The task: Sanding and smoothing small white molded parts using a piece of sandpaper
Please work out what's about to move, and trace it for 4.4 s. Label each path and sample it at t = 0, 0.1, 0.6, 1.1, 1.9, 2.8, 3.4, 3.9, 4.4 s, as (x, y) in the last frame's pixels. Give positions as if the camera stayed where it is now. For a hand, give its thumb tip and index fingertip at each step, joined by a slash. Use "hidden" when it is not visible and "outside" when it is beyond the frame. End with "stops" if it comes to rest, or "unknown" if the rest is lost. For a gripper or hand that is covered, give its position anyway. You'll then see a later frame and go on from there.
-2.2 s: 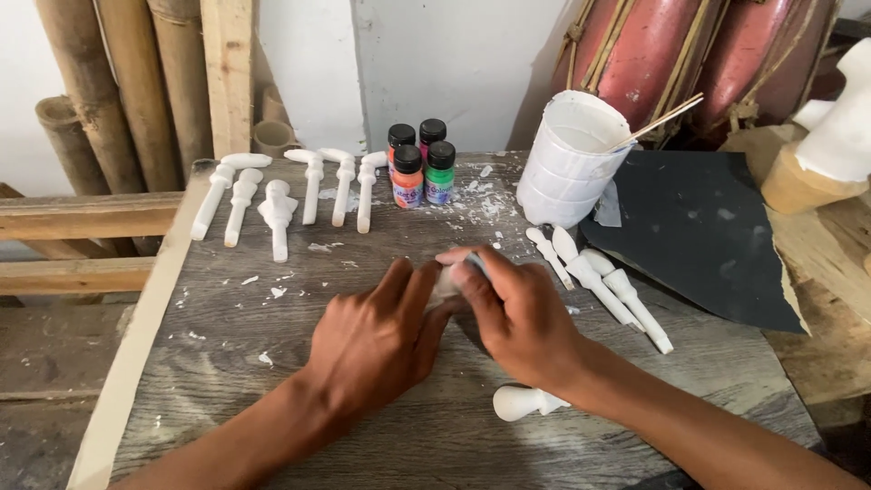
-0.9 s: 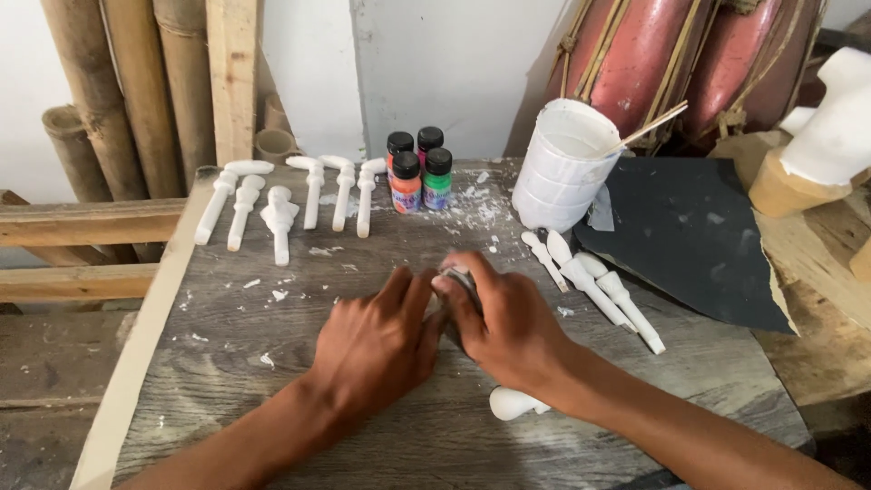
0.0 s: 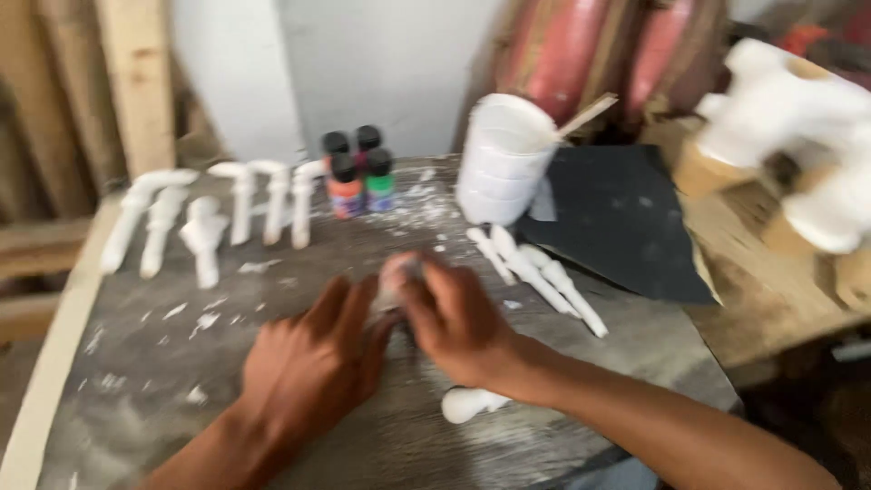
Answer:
small folded gray sandpaper: (411, 272) (409, 287) (428, 262) (413, 284) (420, 270) (411, 282) (415, 280) (422, 267) (415, 274)
left hand: (391, 324)/(379, 292) (386, 314)/(377, 294) (397, 316)/(390, 280) (390, 309)/(383, 274) (396, 313)/(384, 272) (397, 316)/(383, 291) (395, 313)/(383, 289) (399, 313)/(384, 278) (397, 308)/(385, 273)
right hand: (397, 278)/(385, 279) (378, 293)/(380, 282) (408, 263)/(388, 280) (385, 287)/(380, 261) (397, 273)/(388, 287) (391, 282)/(392, 284) (383, 287)/(389, 277) (400, 270)/(392, 288) (391, 279)/(384, 273)

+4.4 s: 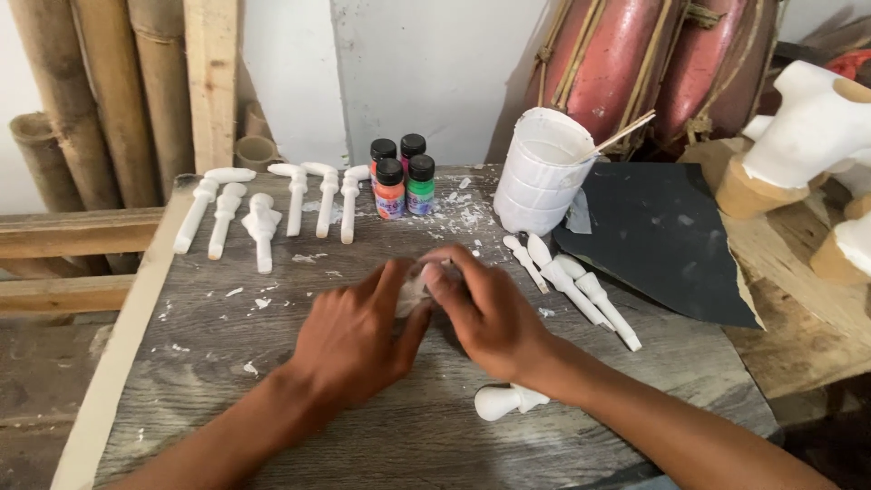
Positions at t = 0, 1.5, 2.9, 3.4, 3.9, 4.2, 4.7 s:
white molded figurine part: (411, 291) (413, 290) (412, 308) (405, 308) (411, 305) (403, 293) (411, 305)
small folded gray sandpaper: (450, 272) (452, 279) (451, 265) (446, 272) (453, 264) (436, 284) (450, 274)
left hand: (432, 304)/(422, 271) (424, 295)/(414, 310) (405, 290)/(405, 328) (400, 282)/(382, 344) (413, 283)/(416, 338) (399, 264)/(416, 309) (400, 272)/(418, 331)
right hand: (429, 275)/(420, 271) (423, 284)/(444, 309) (442, 273)/(422, 273) (436, 277)/(418, 279) (444, 270)/(426, 278) (416, 289)/(416, 280) (429, 270)/(439, 284)

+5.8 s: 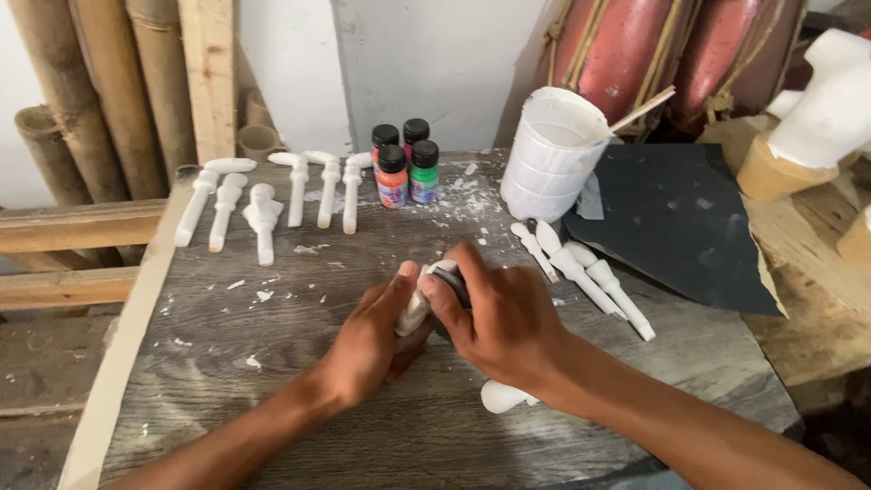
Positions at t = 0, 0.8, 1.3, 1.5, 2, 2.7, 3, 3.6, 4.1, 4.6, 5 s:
white molded figurine part: (416, 305) (417, 303) (420, 304) (431, 298) (420, 303) (427, 297) (426, 296) (427, 273) (399, 259) (390, 251) (404, 251)
small folded gray sandpaper: (452, 282) (452, 272) (449, 279) (467, 261) (466, 272) (460, 261) (457, 264) (487, 227) (474, 246) (469, 242) (465, 257)
left hand: (409, 264)/(406, 340) (406, 264)/(419, 330) (406, 270)/(437, 305) (418, 277)/(426, 315) (408, 254)/(414, 343) (447, 311)/(440, 286) (446, 307)/(445, 294) (433, 277)/(419, 317) (408, 268)/(412, 256) (402, 259)/(404, 228) (419, 270)/(405, 227)
right hand: (429, 285)/(453, 277) (430, 280)/(433, 275) (427, 284)/(424, 272) (451, 261)/(466, 295) (438, 281)/(436, 272) (445, 265)/(465, 265) (440, 274)/(446, 258) (477, 233)/(500, 275) (485, 252)/(498, 275) (456, 254)/(462, 238) (469, 252)/(480, 245)

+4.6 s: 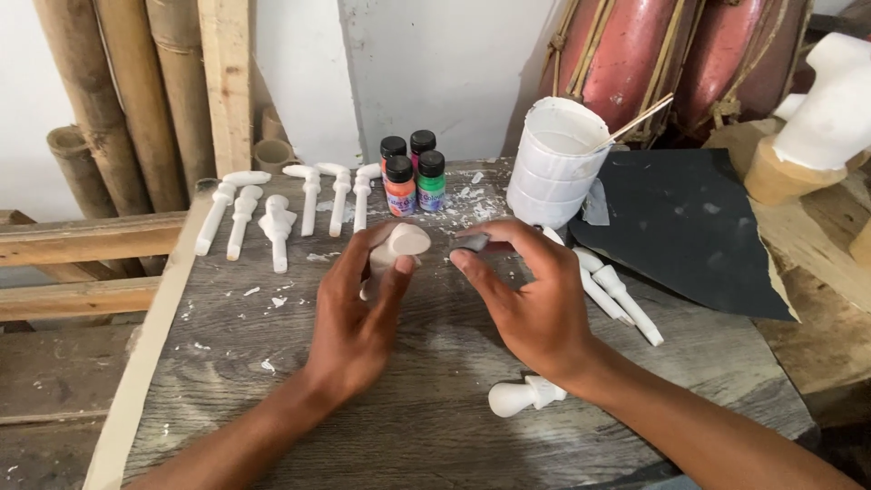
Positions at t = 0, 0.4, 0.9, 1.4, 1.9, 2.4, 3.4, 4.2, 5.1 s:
white molded figurine part: (395, 253) (409, 254) (413, 256) (408, 259) (407, 260) (405, 254) (389, 266) (394, 274) (399, 279)
small folded gray sandpaper: (470, 244) (466, 258) (455, 262) (449, 269) (442, 272) (443, 271) (455, 247) (449, 250) (447, 248)
left hand: (405, 260)/(408, 231) (422, 272)/(409, 231) (430, 286)/(416, 241) (424, 282)/(413, 241) (429, 280)/(414, 245) (426, 274)/(412, 229) (426, 278)/(409, 256) (427, 281)/(409, 263) (439, 288)/(432, 267)
right hand: (457, 255)/(463, 240) (470, 253)/(481, 246) (447, 273)/(465, 268) (445, 272)/(445, 267) (441, 289)/(454, 278) (443, 289)/(455, 268) (449, 270)/(444, 217) (451, 263)/(450, 253) (439, 275)/(452, 253)

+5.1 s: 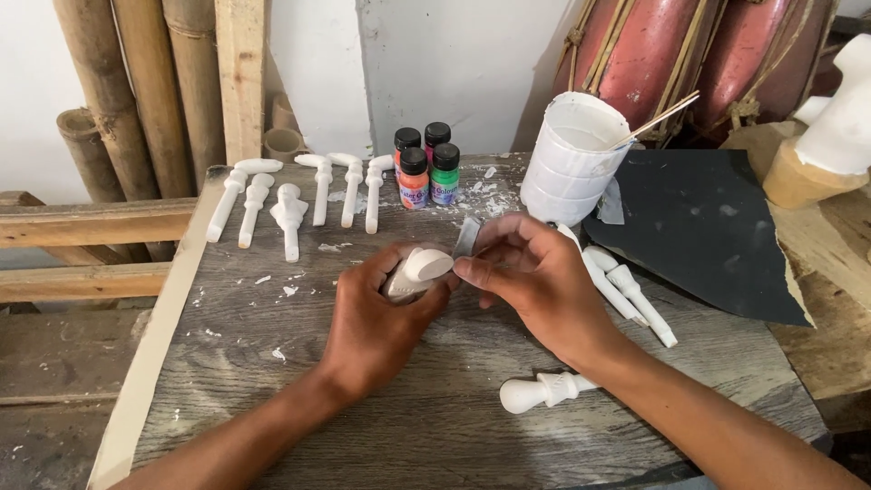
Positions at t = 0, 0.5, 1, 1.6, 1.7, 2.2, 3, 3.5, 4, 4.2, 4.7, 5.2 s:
white molded figurine part: (416, 272) (418, 274) (422, 269) (434, 245) (431, 245) (434, 259) stops
small folded gray sandpaper: (465, 242) (468, 244) (471, 268) (461, 276) (459, 276) (447, 293) (442, 300) (446, 295) (464, 267) (463, 267) (441, 289) (429, 312)
left hand: (456, 283)/(449, 261) (456, 288)/(449, 277) (424, 294)/(425, 259) (441, 269)/(432, 225) (439, 269)/(430, 226) (441, 285)/(438, 238) (437, 277)/(447, 250) (437, 280)/(445, 252) (445, 281)/(439, 247) (445, 279)/(441, 242) (445, 286)/(439, 253) (432, 286)/(438, 250)
right hand: (457, 270)/(470, 248) (462, 265)/(466, 257) (465, 266)/(468, 264) (472, 266)/(464, 280) (470, 271)/(463, 282) (453, 291)/(446, 303) (441, 298)/(444, 291) (446, 290)/(452, 289) (473, 270)/(469, 264) (461, 282)/(467, 279) (435, 299)/(446, 297) (433, 333)/(428, 320)

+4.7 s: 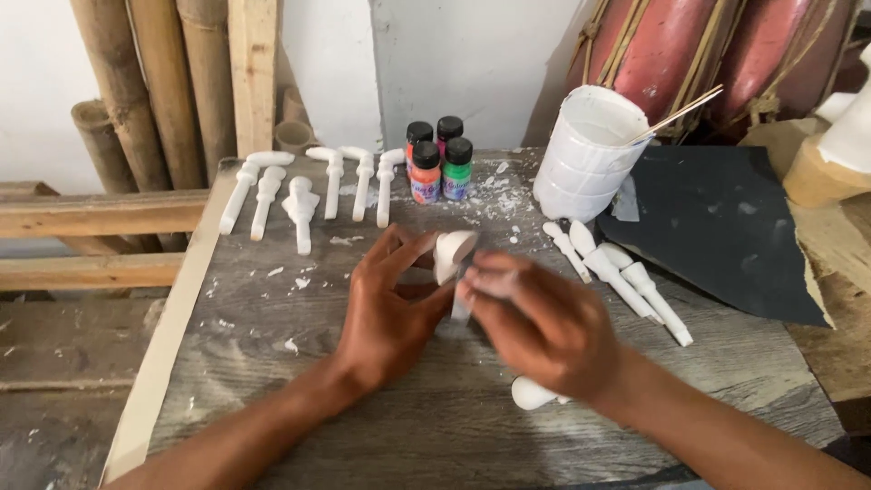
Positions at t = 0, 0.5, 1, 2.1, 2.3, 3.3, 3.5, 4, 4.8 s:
small folded gray sandpaper: (463, 286) (452, 309) (470, 276) (462, 300) (460, 302) (460, 317) (475, 290) (477, 280) (476, 298)
left hand: (465, 282)/(459, 249) (451, 282)/(458, 246) (468, 289)/(460, 234) (455, 284)/(459, 231) (452, 287)/(455, 234) (464, 286)/(460, 237) (462, 285)/(461, 237) (464, 288)/(456, 231) (468, 291)/(462, 237)
right hand: (457, 295)/(468, 294) (456, 330)/(451, 317) (463, 290)/(469, 285) (465, 297)/(465, 292) (469, 307)/(460, 290) (482, 326)/(461, 305) (476, 294)/(475, 279) (483, 278)/(481, 272) (475, 296)/(475, 284)

